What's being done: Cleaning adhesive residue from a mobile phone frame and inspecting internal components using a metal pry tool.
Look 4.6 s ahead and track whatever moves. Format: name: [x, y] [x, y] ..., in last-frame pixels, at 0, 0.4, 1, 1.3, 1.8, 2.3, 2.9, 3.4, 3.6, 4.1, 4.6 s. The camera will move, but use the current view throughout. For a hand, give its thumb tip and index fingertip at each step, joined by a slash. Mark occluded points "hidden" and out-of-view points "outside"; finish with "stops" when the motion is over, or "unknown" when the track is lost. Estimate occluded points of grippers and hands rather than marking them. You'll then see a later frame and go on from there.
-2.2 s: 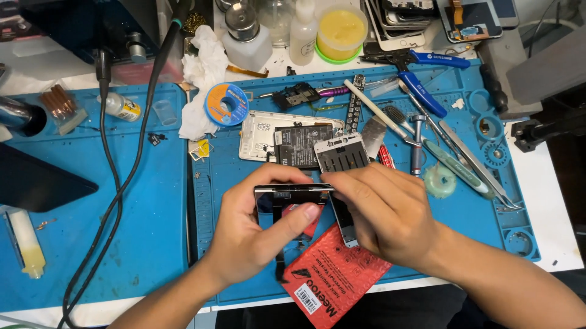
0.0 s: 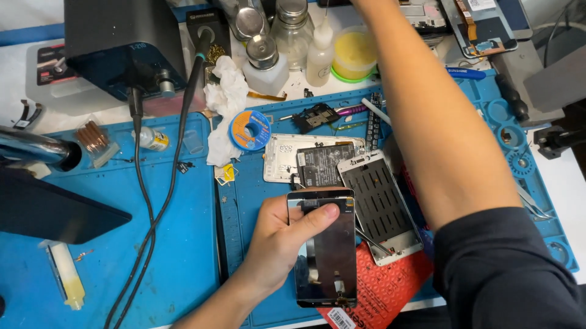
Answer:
black phone screen assembly: [324, 249] [321, 247] [323, 242] [332, 241] [321, 241] [338, 257] [339, 271] [339, 268] [338, 263] [337, 271] [334, 272]
straight metal tweezers: [373, 241] [373, 241] [372, 231] [367, 189] [383, 187] [393, 207] [395, 216] [392, 222] [389, 225] [402, 204] [390, 230]
left hand: [334, 210]/[341, 209] [330, 208]/[335, 209] [326, 206]/[329, 197] [335, 210]/[346, 187] [335, 212]/[345, 190] [357, 238]/[364, 219] [357, 243]/[357, 223] [357, 243]/[357, 226] stops

